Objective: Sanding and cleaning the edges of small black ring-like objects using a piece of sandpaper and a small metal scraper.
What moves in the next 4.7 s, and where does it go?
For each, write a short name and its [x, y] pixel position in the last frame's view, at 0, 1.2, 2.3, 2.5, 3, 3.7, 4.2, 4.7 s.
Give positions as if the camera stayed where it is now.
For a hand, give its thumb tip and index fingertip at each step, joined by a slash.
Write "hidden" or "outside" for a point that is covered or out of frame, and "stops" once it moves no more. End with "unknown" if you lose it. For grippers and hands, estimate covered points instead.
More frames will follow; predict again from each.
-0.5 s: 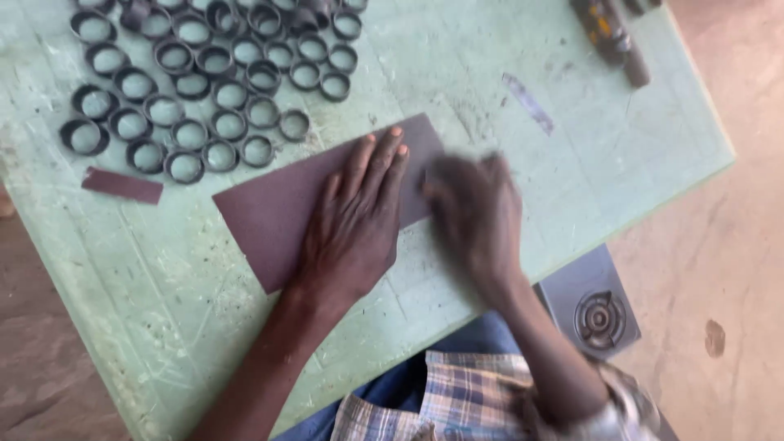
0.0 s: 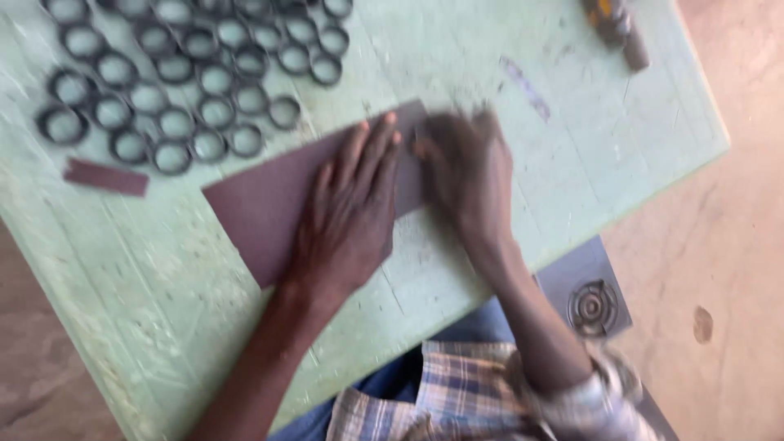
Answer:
small black ring: [434, 137] [431, 172] [427, 158] [421, 102] [407, 157] [413, 189] [410, 142] [403, 148]
left hand: [374, 194]/[386, 128] [365, 192]/[380, 120] [366, 189]/[379, 115] [370, 191]/[383, 117] [366, 161]/[369, 127] stops
right hand: [421, 137]/[433, 113] [415, 169]/[426, 144] [411, 165]/[423, 139] [413, 106]/[426, 79] [399, 169]/[410, 140] [401, 188]/[410, 159] [419, 154]/[423, 132] [396, 172]/[406, 134]

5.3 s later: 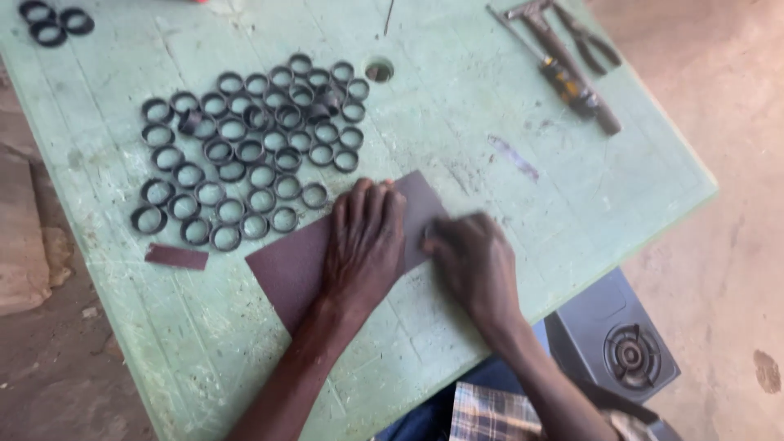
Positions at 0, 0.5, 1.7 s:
small black ring: [435, 234] [420, 174] [417, 184]
right hand: [429, 229]/[433, 210] [425, 192]/[429, 178] [420, 201]/[424, 182]

